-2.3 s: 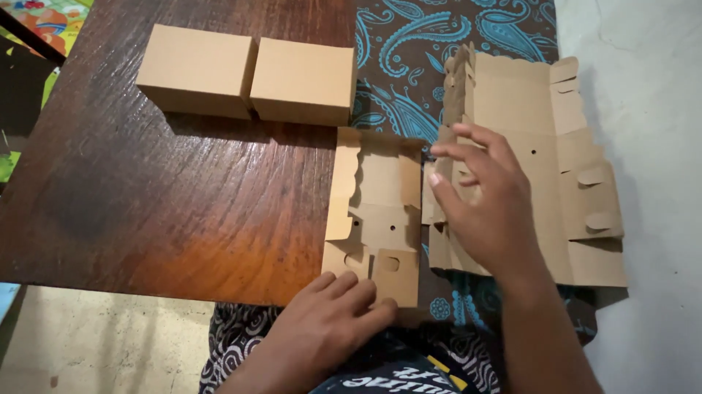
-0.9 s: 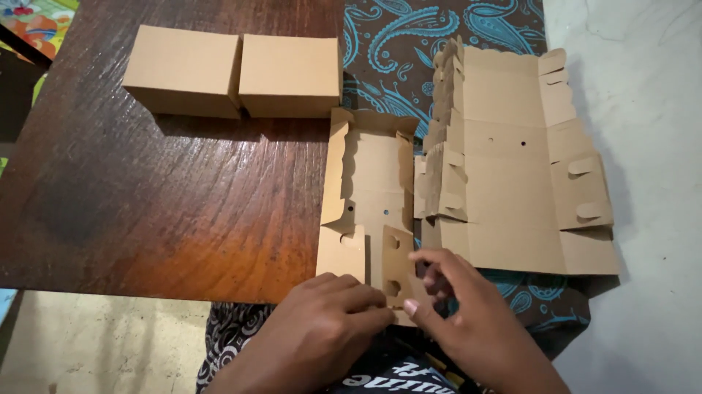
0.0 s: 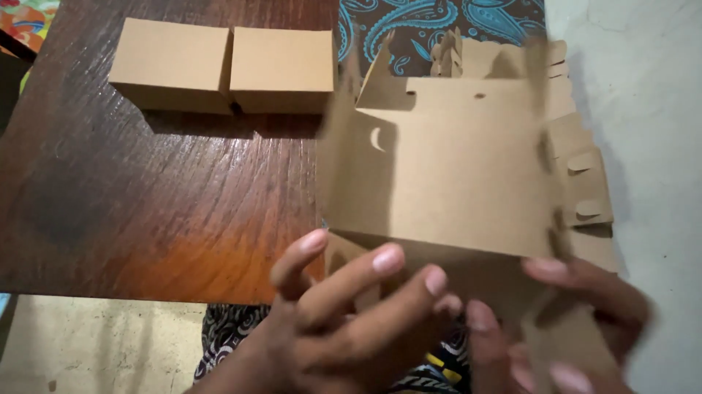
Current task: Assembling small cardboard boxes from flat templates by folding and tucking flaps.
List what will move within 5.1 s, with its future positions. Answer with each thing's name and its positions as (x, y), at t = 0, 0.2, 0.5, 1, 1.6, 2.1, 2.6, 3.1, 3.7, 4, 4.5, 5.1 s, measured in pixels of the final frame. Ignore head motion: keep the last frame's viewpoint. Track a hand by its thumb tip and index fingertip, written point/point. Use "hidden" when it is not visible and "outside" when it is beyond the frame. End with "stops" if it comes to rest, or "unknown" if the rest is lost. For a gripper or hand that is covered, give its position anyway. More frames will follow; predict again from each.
brown cardboard box with scalloped lid: (444, 192) (405, 195) (387, 196) (386, 206) (407, 177) (383, 185) (382, 181) (381, 178) (381, 179) (382, 179) (380, 180) (386, 178)
left hand: (451, 302)/(448, 306) (401, 282)/(410, 280) (388, 298)/(399, 287) (393, 321)/(402, 332) (397, 303)/(409, 303) (378, 281)/(388, 273) (389, 293)/(391, 274) (391, 286)/(402, 241) (428, 290)/(405, 299) (441, 293)/(414, 287) (431, 283)/(410, 294) (442, 254)/(412, 255)
right hand: (490, 287)/(558, 326) (434, 271)/(457, 260) (417, 289)/(424, 253) (443, 203)/(464, 156) (459, 186)/(496, 129) (407, 230)/(418, 181) (430, 267)/(435, 224) (415, 253)/(418, 214) (454, 238)/(453, 215) (444, 240)/(444, 217) (460, 231)/(455, 221) (445, 252)/(453, 219)

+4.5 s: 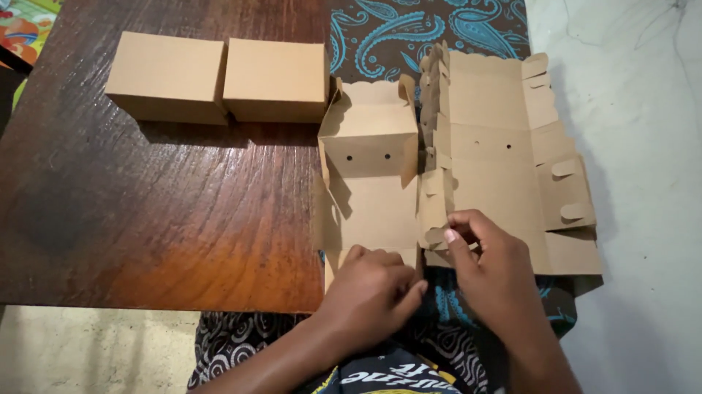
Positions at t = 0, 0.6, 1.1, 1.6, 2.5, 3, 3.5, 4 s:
left hand: (424, 286)/(404, 297) (434, 257)/(405, 258) (429, 283)/(427, 251) (421, 276)/(430, 254) (423, 265)/(429, 253) (320, 252)/(325, 243) (315, 239)/(301, 216) (322, 237)/(310, 230)
right hand: (451, 234)/(446, 225) (437, 255)/(444, 223) (431, 256)/(441, 223) (432, 253)/(440, 222) (430, 260)/(432, 234) (358, 285)/(361, 243) (341, 264)/(329, 230) (339, 259)/(327, 234)

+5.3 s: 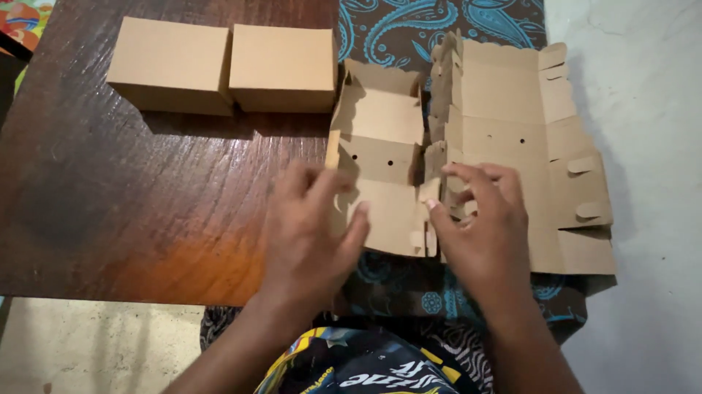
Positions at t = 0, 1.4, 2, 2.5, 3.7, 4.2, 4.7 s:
brown cardboard box with scalloped lid: (380, 164) (381, 180) (380, 181) (385, 182) (373, 185) stops
left hand: (362, 205)/(351, 194) (425, 202)/(428, 186) (448, 217)/(436, 185) (420, 220)/(432, 193) (313, 198)/(306, 182) (317, 185)/(308, 176) (317, 183)/(305, 174)
right hand: (435, 204)/(441, 173) (440, 191)/(446, 174) (439, 193)/(444, 182) (437, 205)/(445, 176) (332, 236)/(322, 175) (329, 236)/(330, 173) (328, 239)/(318, 185)

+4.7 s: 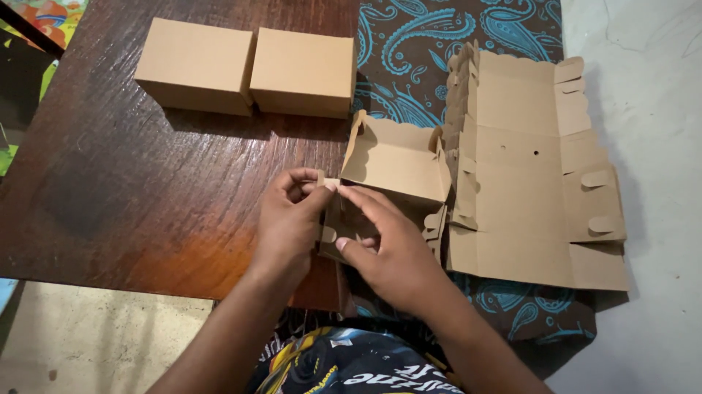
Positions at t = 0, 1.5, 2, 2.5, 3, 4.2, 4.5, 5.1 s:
brown cardboard box with scalloped lid: (392, 192) (390, 192) (387, 193) (387, 195) (387, 195) (390, 203) (394, 200) (399, 220)
left hand: (332, 185)/(321, 176) (327, 189)/(321, 183) (329, 181)/(331, 184) (336, 182)/(337, 188) (343, 183)/(334, 185) (347, 193)/(339, 194) (354, 190)/(338, 174) (469, 161)/(466, 122)
right hand: (341, 240)/(333, 186) (339, 235)/(341, 180) (338, 238)/(339, 194) (333, 244)/(337, 187) (330, 244)/(336, 213) (425, 167)/(431, 122) (449, 160)/(436, 140) (466, 180)/(478, 150)

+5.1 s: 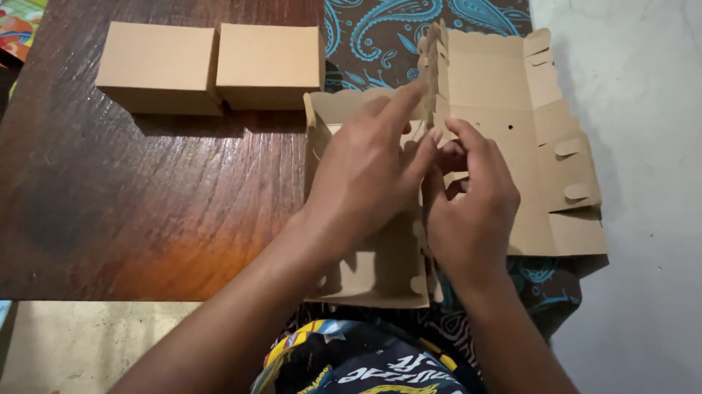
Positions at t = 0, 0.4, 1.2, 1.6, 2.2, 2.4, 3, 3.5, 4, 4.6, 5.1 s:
brown cardboard box with scalloped lid: (371, 202) (371, 222) (372, 224) (371, 228) (366, 223) (365, 224) (378, 208) (376, 207) (378, 202) (375, 202) (371, 202)
left hand: (432, 136)/(425, 97) (424, 142)/(420, 120) (412, 141)/(419, 122) (428, 157)/(433, 141) (443, 178)/(439, 149) (439, 174)/(440, 142) (318, 152)/(314, 115) (324, 142)/(328, 138) (317, 136)/(320, 137) stops
right hand: (433, 157)/(441, 125) (438, 158)/(434, 150) (444, 165)/(445, 154) (439, 163)/(447, 133) (445, 158)/(458, 136) (444, 162)/(448, 144) (460, 154)/(461, 130) (346, 175)/(342, 134) (340, 183)/(332, 144) (342, 201)/(334, 147) (339, 199)/(343, 145)

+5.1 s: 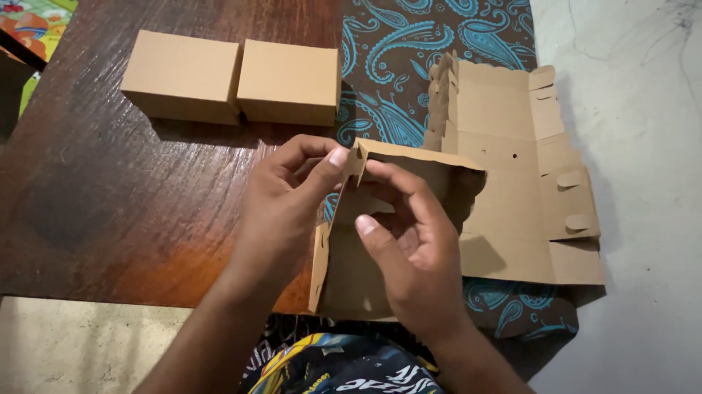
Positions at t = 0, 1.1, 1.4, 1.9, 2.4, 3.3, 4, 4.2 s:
brown cardboard box with scalloped lid: (389, 224) (385, 219) (385, 215) (384, 169) (374, 174) (372, 188) stops
left hand: (345, 156)/(346, 160) (323, 160)/(321, 160) (330, 151)/(322, 155) (316, 155)/(333, 119) (305, 153)/(327, 128) (319, 225)/(327, 189) (314, 222)/(323, 199) (314, 231)/(325, 204)
right hand: (361, 220)/(366, 168) (463, 180)/(502, 135) (459, 179)/(458, 142) (456, 177)/(458, 129) (444, 178)/(446, 132) (413, 239)/(418, 199) (426, 233)/(417, 211) (423, 239)/(420, 216)

